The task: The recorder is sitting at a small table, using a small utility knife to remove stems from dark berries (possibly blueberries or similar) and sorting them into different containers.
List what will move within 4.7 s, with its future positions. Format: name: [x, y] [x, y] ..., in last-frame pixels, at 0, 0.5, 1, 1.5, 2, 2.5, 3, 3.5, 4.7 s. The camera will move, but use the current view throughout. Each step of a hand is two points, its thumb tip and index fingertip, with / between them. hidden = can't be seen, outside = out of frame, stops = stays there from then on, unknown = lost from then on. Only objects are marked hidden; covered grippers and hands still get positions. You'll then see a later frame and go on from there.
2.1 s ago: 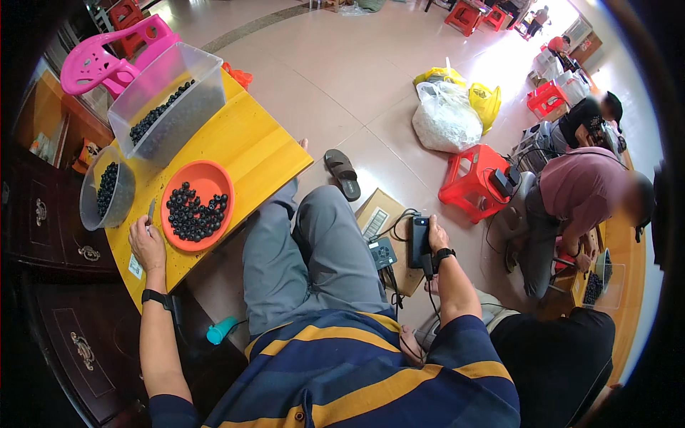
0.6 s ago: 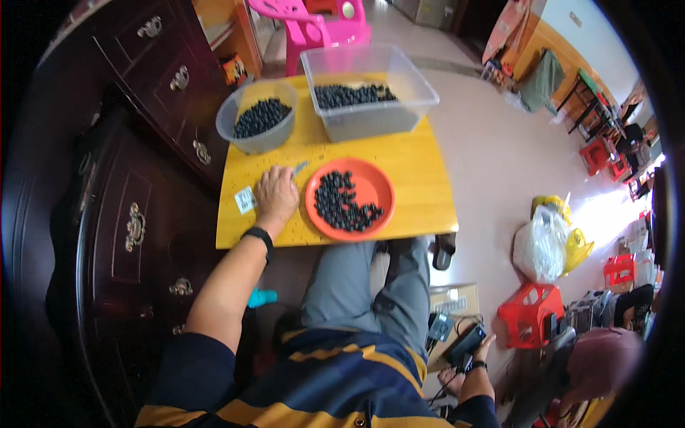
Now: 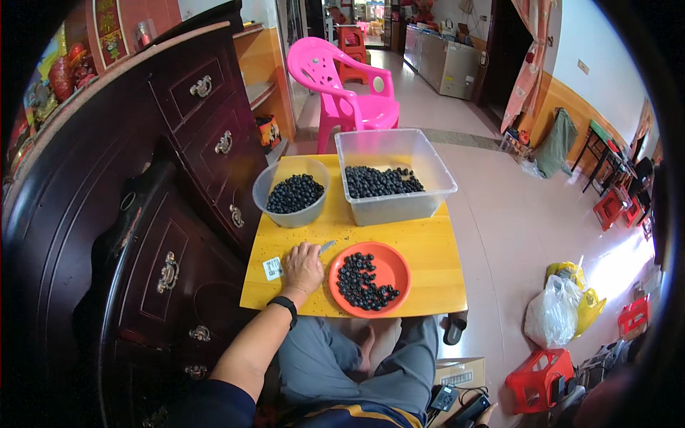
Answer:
small utility knife: [324, 248] [324, 248] [324, 248] [320, 259] [328, 280] [328, 287] [328, 289] [328, 288] [312, 289]
handful of dark berries: hidden hidden hidden hidden hidden hidden [366, 280] [368, 279] [383, 288]
left hand: [317, 259]/[317, 250] [319, 260]/[318, 251] [319, 258]/[317, 250] [322, 263]/[315, 262] [339, 284]/[334, 288] [339, 290]/[334, 293] [339, 290]/[334, 294] [339, 290]/[334, 294] [323, 293]/[317, 289]
right hand: [500, 385]/[486, 383] [509, 365]/[503, 369] [511, 337]/[515, 329] [362, 280]/[374, 256] [359, 293]/[366, 274] [358, 287]/[367, 279] [353, 284]/[364, 279] [355, 276]/[366, 277] [393, 273]/[380, 271]

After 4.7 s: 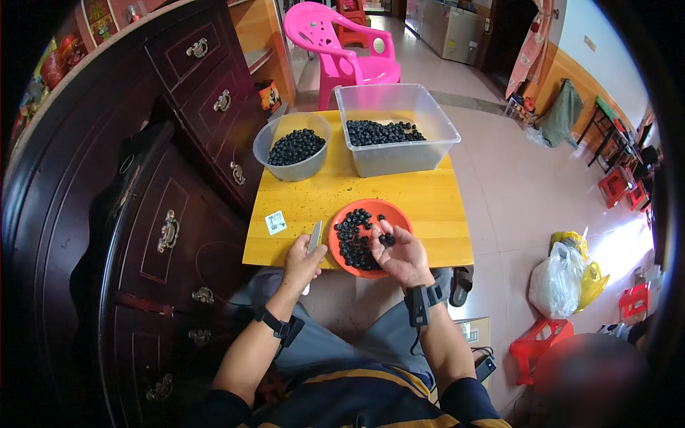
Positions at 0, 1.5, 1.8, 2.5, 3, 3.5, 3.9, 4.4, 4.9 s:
small utility knife: [314, 241] [344, 273] [343, 287] [361, 286] [353, 285] [350, 283] [337, 273] [330, 267] [343, 266]
handful of dark berries: [386, 240] [368, 289] [370, 287] [369, 294] [361, 294] [357, 292] [347, 283] [341, 277] [351, 277]
left hand: [325, 247]/[319, 243] [359, 284]/[358, 288] [364, 288]/[357, 284] [372, 297]/[355, 290] [363, 294]/[344, 293] [359, 291]/[341, 290] [347, 282]/[328, 281] [345, 278]/[325, 274] [353, 274]/[342, 270]
right hand: [396, 224]/[383, 222] [375, 280]/[369, 284] [379, 277]/[371, 281] [369, 283]/[364, 283] [361, 286]/[357, 284] [357, 280]/[353, 279] [348, 271]/[342, 273] [343, 267]/[338, 271] [355, 264]/[349, 269]

